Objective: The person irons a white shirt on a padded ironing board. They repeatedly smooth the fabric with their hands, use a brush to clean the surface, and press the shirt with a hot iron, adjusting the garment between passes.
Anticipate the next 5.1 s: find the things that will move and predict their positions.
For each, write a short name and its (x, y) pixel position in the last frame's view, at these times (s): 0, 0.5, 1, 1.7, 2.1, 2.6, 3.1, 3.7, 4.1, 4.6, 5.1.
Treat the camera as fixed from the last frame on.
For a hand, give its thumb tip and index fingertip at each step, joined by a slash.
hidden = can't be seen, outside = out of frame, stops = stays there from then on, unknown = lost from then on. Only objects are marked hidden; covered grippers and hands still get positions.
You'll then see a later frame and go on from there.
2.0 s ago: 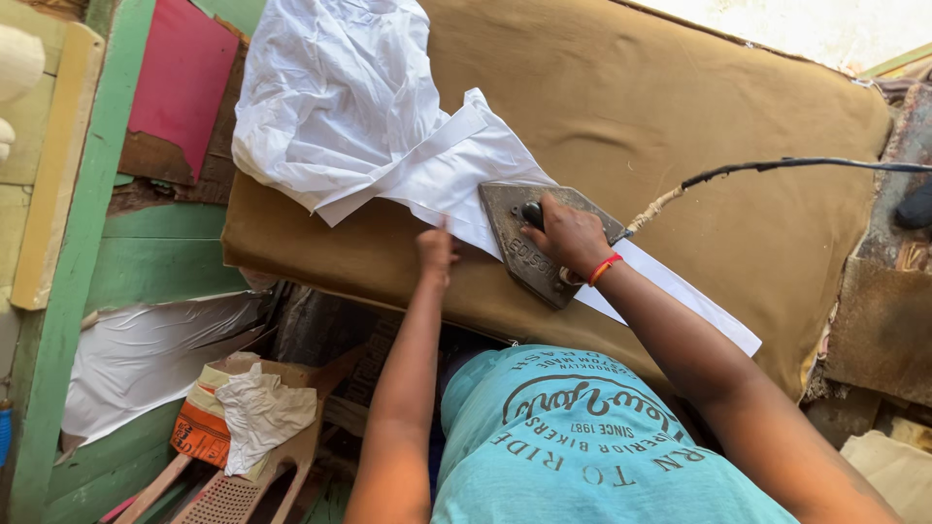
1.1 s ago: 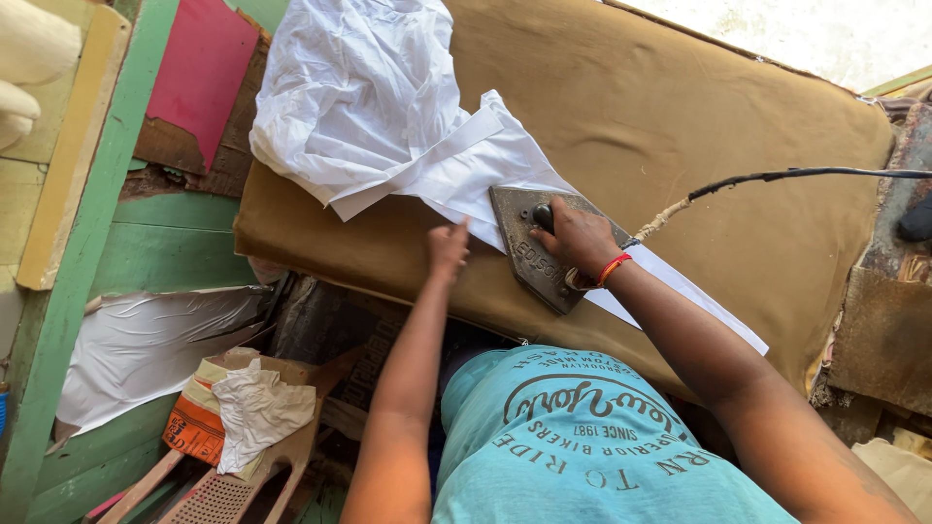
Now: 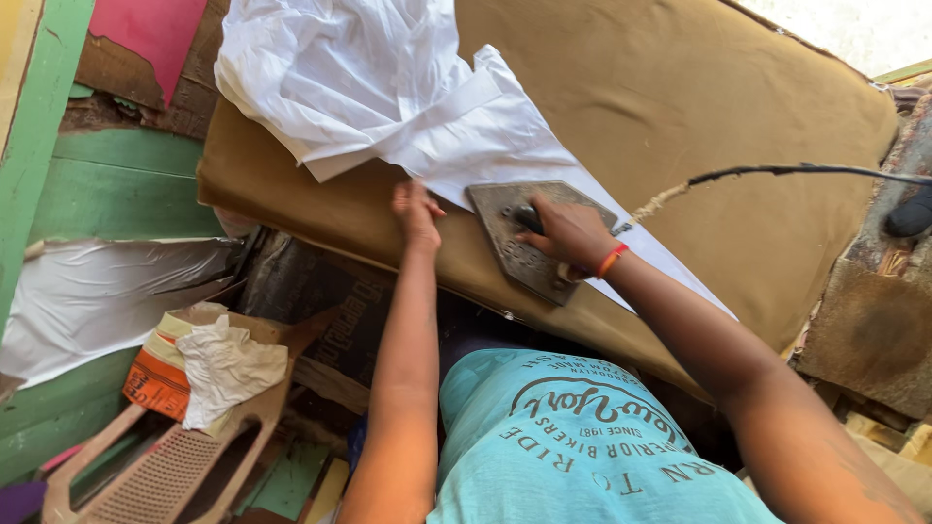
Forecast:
white long-sleeved shirt: (393, 95) (393, 95) (393, 95) (361, 76) (360, 87) (396, 123) (396, 123) (426, 159) (429, 164) (478, 187) (553, 249)
heavy corded metal iron: (539, 233) (552, 233) (601, 236) (575, 209) (567, 200) (598, 210) (652, 296) (680, 320) (676, 318) (693, 290) (682, 293)
left hand: (417, 178)/(418, 184) (452, 315)/(456, 330) (411, 302)/(412, 303) (446, 60)/(435, 73) (458, 94)/(449, 93) (586, 364)/(589, 331) (628, 360)/(630, 352) (657, 307)/(663, 295) (664, 299)/(674, 290) (696, 332)/(708, 314) (644, 374)/(647, 346)
right hand: (520, 239)/(536, 210) (525, 212)/(512, 179) (589, 221)/(590, 181) (552, 206)/(558, 168) (547, 197)/(556, 166) (593, 204)/(607, 186) (670, 311)/(676, 276) (741, 371)/(744, 369) (722, 353)/(735, 365) (740, 347)/(748, 355) (697, 302)/(704, 277)

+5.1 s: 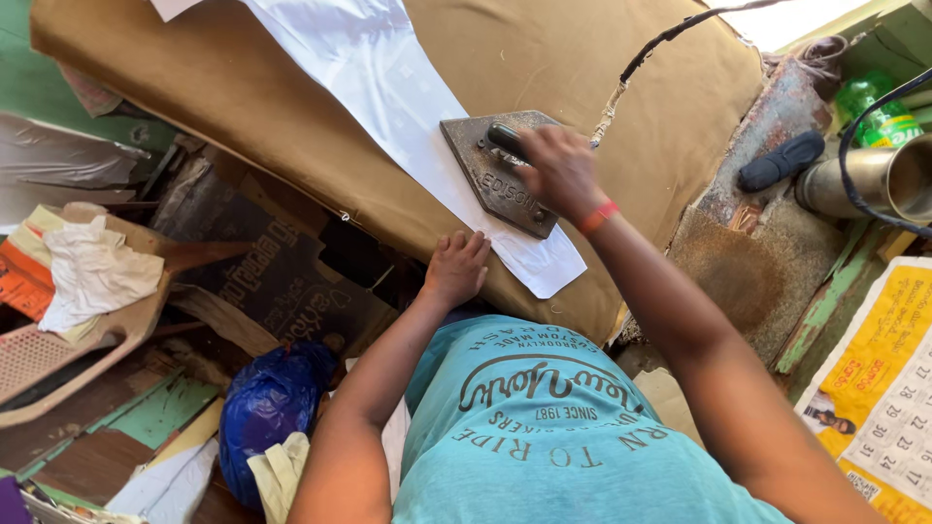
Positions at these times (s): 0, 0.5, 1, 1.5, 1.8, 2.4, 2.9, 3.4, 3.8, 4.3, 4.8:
white long-sleeved shirt: (371, 80) (390, 102) (364, 89) (383, 75) (372, 66) (359, 67) (359, 67) (359, 67) (359, 67) outside outside
heavy corded metal iron: (510, 164) (526, 200) (565, 238) (558, 242) (547, 224) (532, 218) (526, 234) (610, 239) (695, 304) (637, 235) (637, 235)
left hand: (482, 272)/(486, 240) (473, 262)/(479, 251) (477, 227)/(476, 238) (468, 212)/(471, 219) (481, 216)/(480, 227) (458, 207)/(462, 210) (379, 308)/(375, 306) (415, 285)/(408, 278) (324, 264)/(319, 259) outside outside
right hand: (520, 170)/(523, 135) (538, 180)/(520, 142) (568, 226)/(578, 186) (552, 237)/(554, 203) (542, 222)/(547, 185) (523, 222)/(518, 176) (518, 226)/(502, 191) (623, 214)/(625, 182) (710, 277)/(719, 260) (517, 282)/(526, 298) (612, 280)/(602, 278)

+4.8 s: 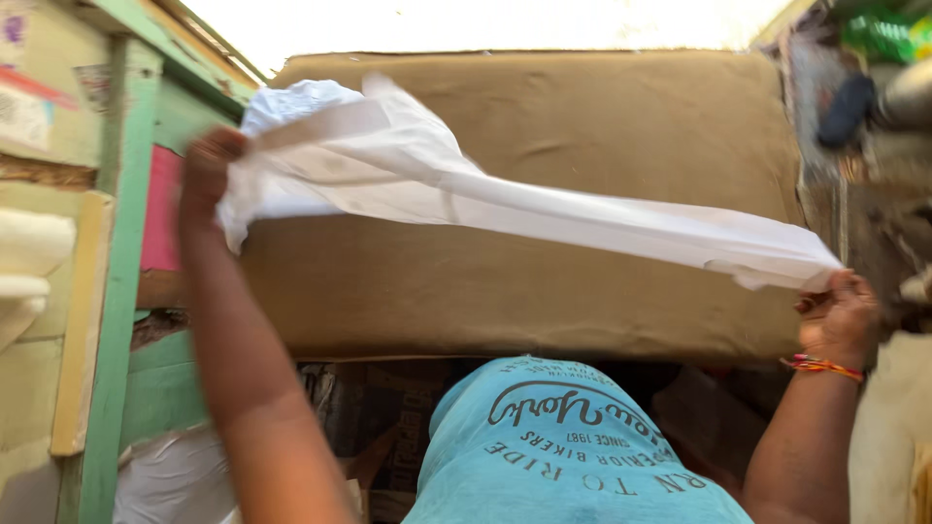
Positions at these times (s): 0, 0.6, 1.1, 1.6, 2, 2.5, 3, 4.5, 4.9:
white long-sleeved shirt: (400, 167) (298, 168) (236, 168) (190, 335) (299, 276) (316, 258) (326, 265) (234, 187) (290, 177)
right hand: (846, 266)/(833, 270) (602, 113)/(595, 112) (515, 176)/(516, 145) (562, 229)/(562, 225) (703, 236)/(703, 232) (576, 207)/(582, 184) (582, 215)/(578, 199) (646, 92)/(643, 91) (733, 65)/(731, 61)

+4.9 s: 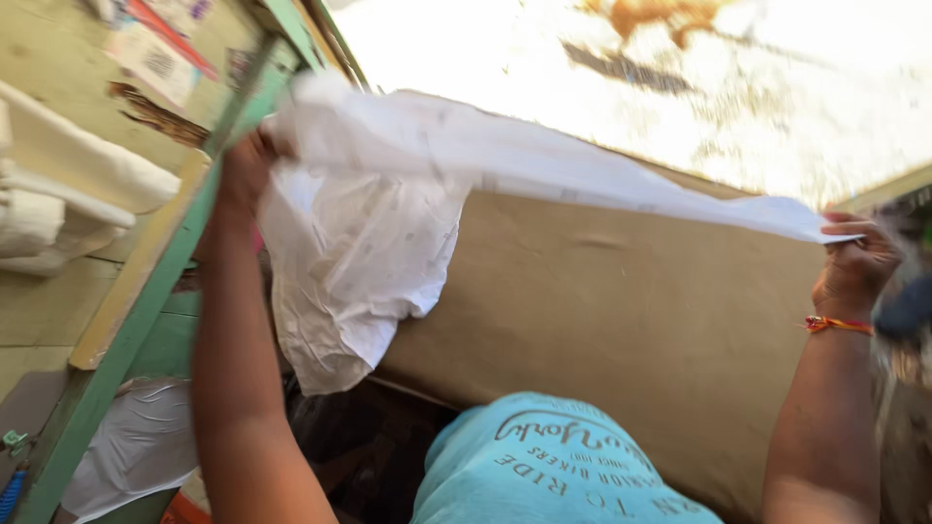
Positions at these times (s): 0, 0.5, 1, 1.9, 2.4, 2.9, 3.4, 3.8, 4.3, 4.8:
white long-sleeved shirt: (386, 196) (413, 275) stops
left hand: (285, 145)/(285, 140) (393, 319)/(379, 298) (525, 354)/(547, 296) (538, 329)/(525, 288) (566, 313)/(570, 279) (564, 305)/(573, 275) (565, 323)/(570, 289) (587, 345)/(586, 307) stops
right hand: (829, 233)/(827, 229) (772, 435)/(751, 422) (762, 454)/(745, 444) (636, 392)/(672, 370) (634, 282)/(656, 259) (633, 267)/(652, 246) (626, 284)/(639, 262) (623, 385)/(657, 352) (649, 382)/(667, 355) (692, 402)/(707, 360)

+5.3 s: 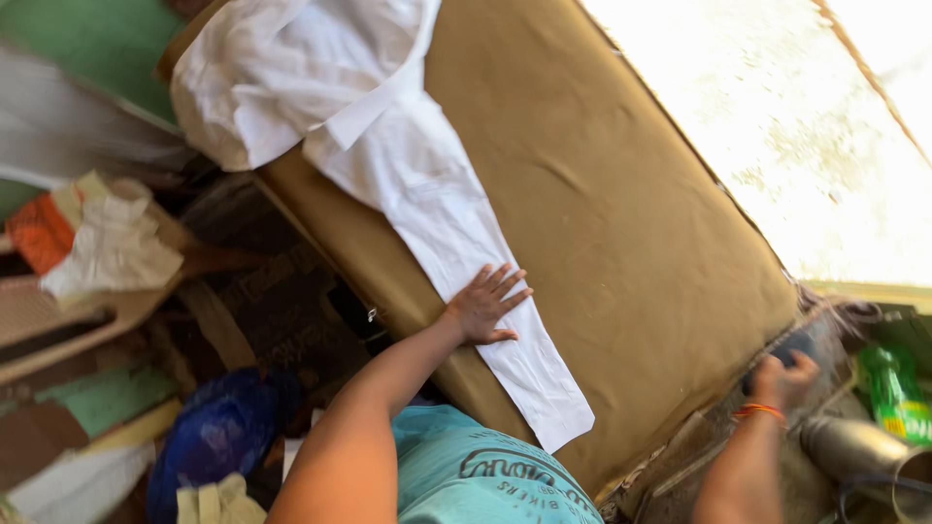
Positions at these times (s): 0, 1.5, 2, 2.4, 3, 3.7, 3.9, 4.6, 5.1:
white long-sleeved shirt: (364, 116) (364, 116) (364, 116) (364, 116) (364, 116) (332, 96) (330, 94) (334, 95) (325, 94)
heavy corded metal iron: outside outside outside outside outside (559, 357) (503, 303) (474, 240) (469, 236)
dark oblong brush pad: (782, 360) (443, 217) (582, 454) (621, 423) (749, 360) stops
left hand: (515, 337)/(526, 289) (514, 293)/(518, 250) (510, 299)/(531, 267) (509, 308)/(526, 278) (413, 256)/(413, 247) (329, 141)/(336, 162) (334, 141)/(338, 162) (331, 156)/(339, 157) (335, 158)/(343, 157)
right hand: (761, 352)/(786, 349) (456, 213)/(431, 202) (570, 463)/(558, 443) (636, 447)/(637, 430) (712, 460)/(739, 462) (542, 342)/(550, 346) (472, 286)/(489, 291) (428, 214)/(457, 222) (421, 214)/(450, 218)

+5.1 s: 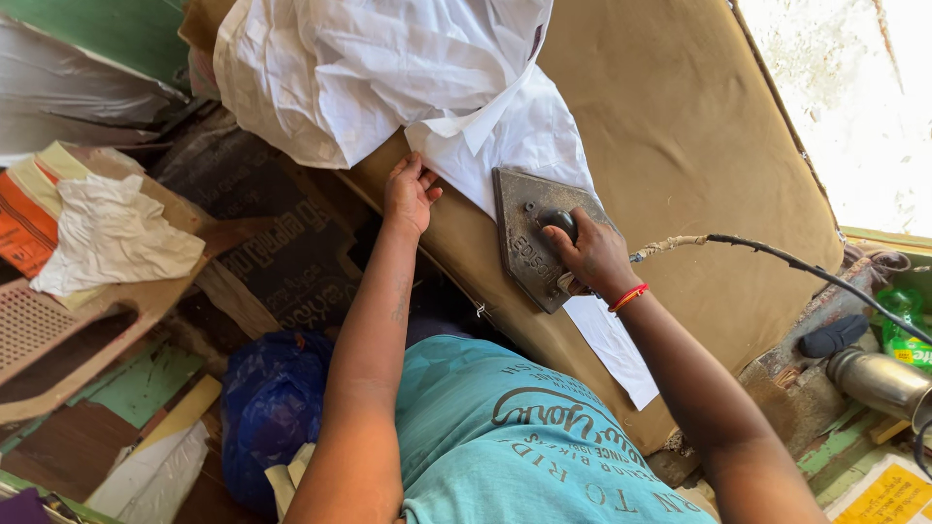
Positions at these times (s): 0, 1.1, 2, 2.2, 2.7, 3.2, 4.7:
white long-sleeved shirt: (422, 87) (441, 138) (451, 73) (463, 73) (467, 68) (456, 70) (546, 115)
heavy corded metal iron: (553, 236) (554, 283) (652, 332) (651, 305) (659, 227) (654, 211) (670, 318)
left hand: (415, 155)/(420, 154) (418, 407)/(410, 405) (566, 139)/(565, 138) (569, 150)/(560, 135) (579, 124)/(577, 111) (520, 114)/(503, 103) (575, 352)/(572, 345)
right hand: (546, 231)/(572, 232) (546, 242)/(536, 212) (621, 321)/(634, 323) (615, 297)/(628, 300) (614, 240)/(633, 237) (611, 233)/(634, 223) (624, 320)/(647, 298)

